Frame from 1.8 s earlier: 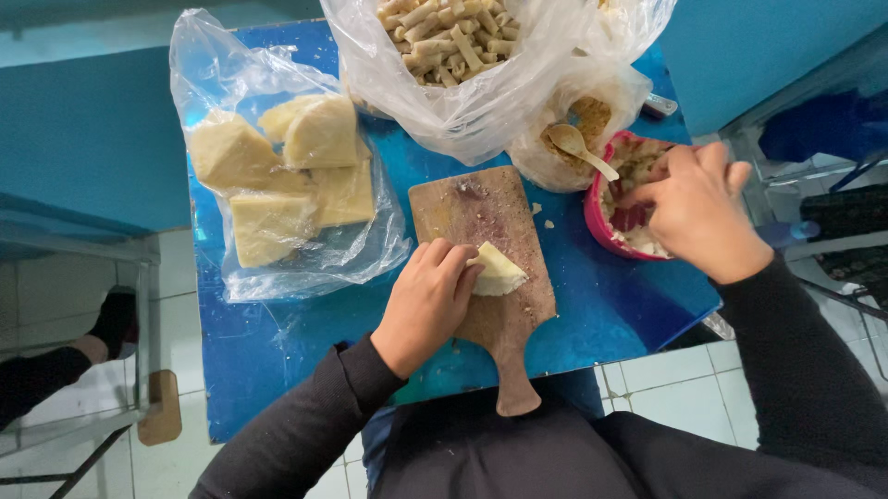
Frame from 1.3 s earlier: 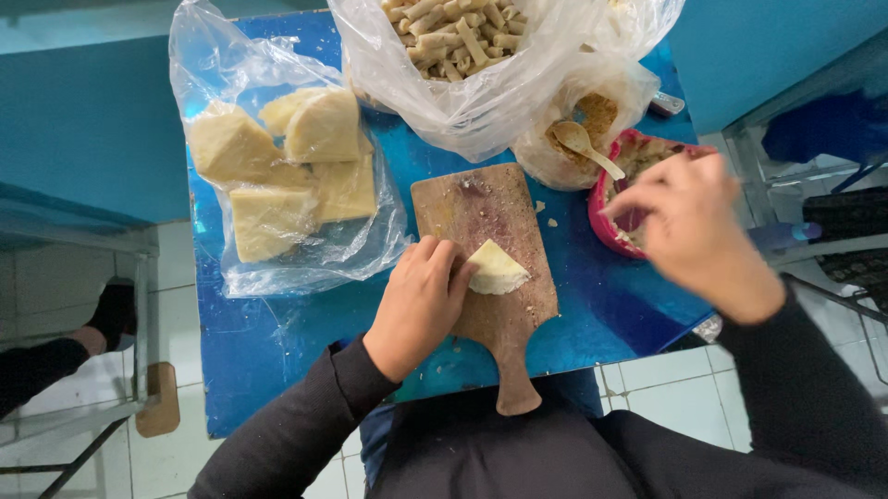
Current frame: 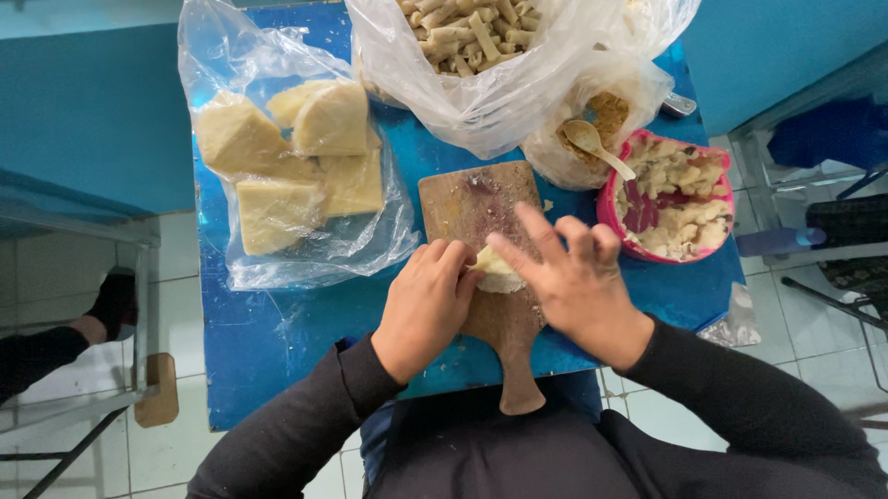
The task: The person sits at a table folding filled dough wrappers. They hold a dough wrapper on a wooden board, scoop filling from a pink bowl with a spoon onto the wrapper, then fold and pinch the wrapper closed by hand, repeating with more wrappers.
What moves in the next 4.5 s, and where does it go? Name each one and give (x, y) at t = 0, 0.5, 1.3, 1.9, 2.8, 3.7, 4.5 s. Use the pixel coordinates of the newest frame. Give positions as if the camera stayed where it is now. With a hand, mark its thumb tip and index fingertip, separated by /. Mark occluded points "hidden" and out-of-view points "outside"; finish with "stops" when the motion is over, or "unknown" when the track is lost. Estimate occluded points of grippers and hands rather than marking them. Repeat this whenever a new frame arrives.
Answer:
small cream plastic spoon: (595, 146) (595, 146) (595, 146) (607, 120) (585, 195) (554, 243) (586, 146)
left hand: (480, 276)/(468, 266) (476, 276)/(466, 271) (476, 274)/(476, 268) (487, 270)/(481, 259) (474, 263)/(474, 245) (474, 266)/(478, 244) (487, 288)/(502, 266)
right hand: (545, 268)/(496, 236) (551, 276)/(498, 242) (597, 228)/(581, 207) (626, 126)/(626, 112) (640, 187)/(621, 183) (608, 281)/(591, 261) (526, 281)/(531, 272)

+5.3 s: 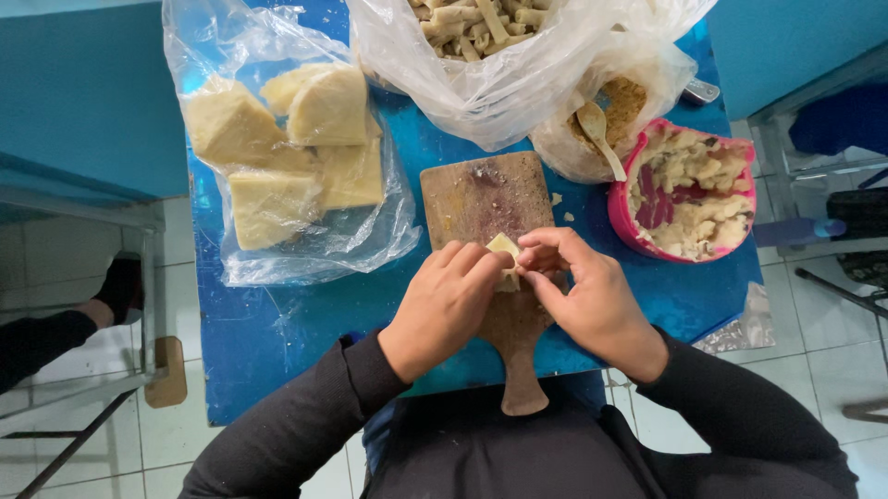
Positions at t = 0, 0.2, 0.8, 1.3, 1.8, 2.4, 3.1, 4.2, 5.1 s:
pale triangular dough wrapper: (505, 262) (505, 261) (504, 262) (502, 254) (502, 252) (500, 241) (497, 242) stops
left hand: (492, 285)/(507, 265) (486, 292)/(507, 273) (484, 289)/(501, 269) (498, 274)/(497, 264) (493, 265)/(491, 257) (483, 265)/(491, 254) (482, 261)/(488, 256) (480, 259)/(484, 252) (480, 259)/(475, 245)
right hand: (530, 275)/(525, 240) (527, 274)/(525, 241) (537, 282)/(530, 264) (519, 281)/(517, 269) (514, 259)/(520, 252) (512, 260)/(504, 250) (514, 267)/(509, 254) (513, 262)/(506, 247) (499, 247)/(502, 242)

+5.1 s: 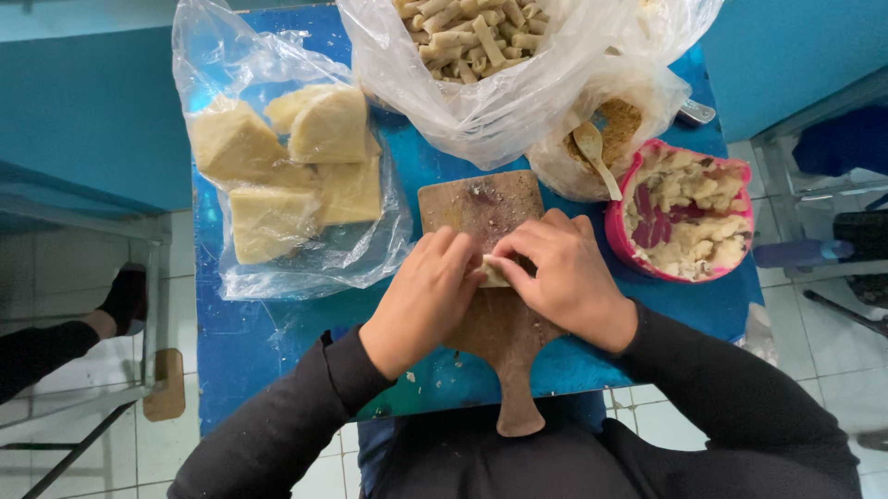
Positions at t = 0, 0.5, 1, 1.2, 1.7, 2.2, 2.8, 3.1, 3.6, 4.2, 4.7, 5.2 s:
pale triangular dough wrapper: (491, 261) (493, 252) (492, 243) (496, 254) (497, 254) (505, 248) (499, 249) (497, 252) stops
left hand: (478, 277)/(473, 263) (469, 289)/(483, 284) (474, 290)/(469, 283) (484, 268)/(489, 238) (495, 266)/(487, 249) (487, 252)/(479, 240) (490, 262)/(501, 238) (491, 261)/(501, 234) (493, 260)/(500, 239) (493, 267)/(497, 251) stops
right hand: (498, 265)/(501, 261) (504, 262)/(497, 249) (507, 245)/(506, 227) (509, 247)/(503, 242) (509, 265)/(500, 244) (505, 268)/(512, 231) (508, 268)/(520, 244) (502, 270)/(517, 245) (514, 256)/(514, 252) (515, 258)/(510, 258) (514, 268)/(509, 263) (512, 271)/(508, 264)

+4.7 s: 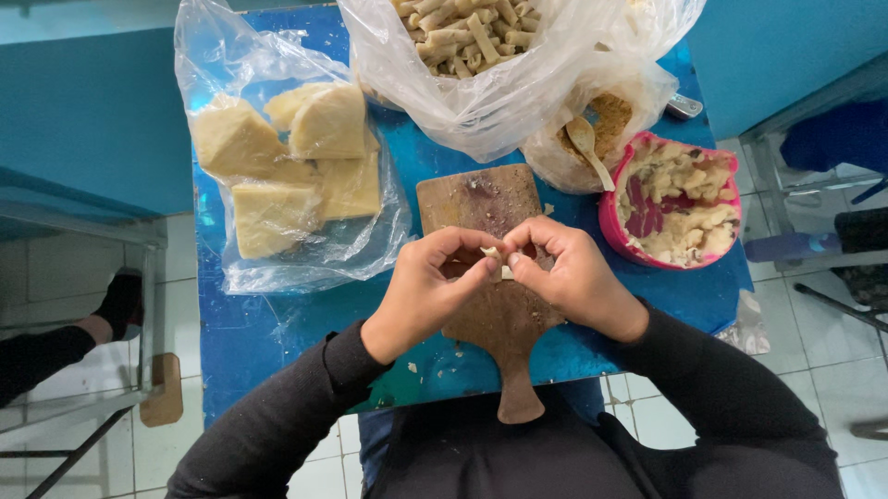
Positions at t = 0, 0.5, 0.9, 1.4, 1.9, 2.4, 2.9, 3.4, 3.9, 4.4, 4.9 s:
pale triangular dough wrapper: (494, 254) (492, 251) (491, 252) (486, 246) (463, 236) (477, 234) (494, 236) hidden hidden hidden hidden
left hand: (493, 264)/(494, 249) (492, 262)/(493, 247) (491, 261)/(493, 245) (485, 255)/(481, 240) (473, 242)/(450, 221) (470, 242)/(478, 204) (497, 258)/(487, 211) (492, 275)/(489, 267) (504, 291)/(487, 287) (487, 288)/(486, 274) (491, 294)/(467, 275)
right hand: (511, 261)/(506, 257) (509, 264)/(505, 258) (515, 261)/(506, 255) (508, 260)/(505, 251) (496, 275)/(497, 265) (541, 232)/(541, 221) (513, 248)/(505, 227) (556, 175)/(564, 118) (687, 225)/(654, 213) (689, 264)/(653, 261) (599, 293)/(541, 262)

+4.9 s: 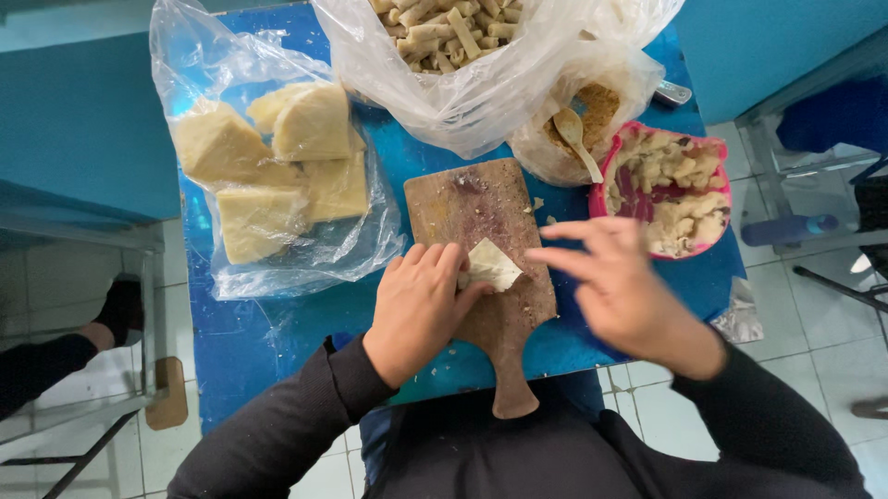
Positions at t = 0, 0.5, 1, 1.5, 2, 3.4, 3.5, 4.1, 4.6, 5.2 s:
small cream plastic spoon: (576, 143) (576, 143) (576, 143) (576, 143) (576, 143) (576, 143) (576, 143) (576, 143) (596, 110) (599, 123)
left hand: (486, 289)/(460, 271) (494, 291)/(462, 274) (490, 296)/(463, 272) (491, 295)/(462, 270) (493, 293)/(464, 268) (492, 291)/(463, 268) (491, 290)/(464, 266) (493, 290)/(466, 264) (499, 290)/(462, 268) (476, 274)/(456, 267)
right hand: (593, 285)/(534, 256) (554, 274)/(516, 253) (555, 294)/(492, 272) (552, 282)/(501, 255) (562, 292)/(520, 279) (602, 273)/(616, 229) (596, 278)/(602, 244) (604, 196)/(613, 180) (627, 116)/(625, 109) (652, 107)/(647, 107)

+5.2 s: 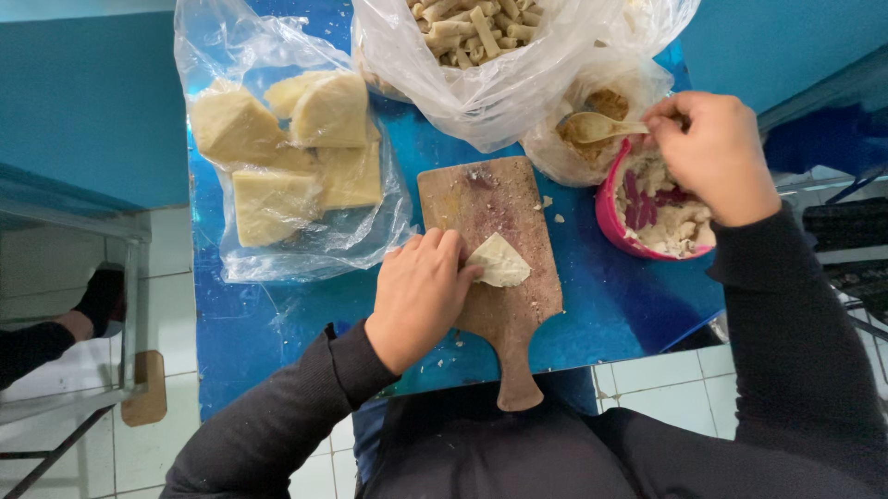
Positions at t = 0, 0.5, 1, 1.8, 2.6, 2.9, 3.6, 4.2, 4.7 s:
small cream plastic spoon: (605, 128) (558, 224) (529, 274) (590, 135) stops
left hand: (479, 271)/(459, 263) (479, 270)/(469, 262) (477, 265)/(472, 255) (491, 276)/(501, 255) (485, 282)/(502, 254) (489, 276)/(492, 271) (490, 261)/(480, 253) (483, 269)/(488, 264) (480, 267)/(483, 260)
right hand: (655, 116)/(649, 116) (613, 223)/(601, 219) (588, 324)/(560, 290) (552, 226)/(559, 219) (521, 271)/(515, 251) (519, 294)/(508, 267) (505, 260)/(516, 256) (506, 265)/(508, 262) (507, 273)/(501, 260)

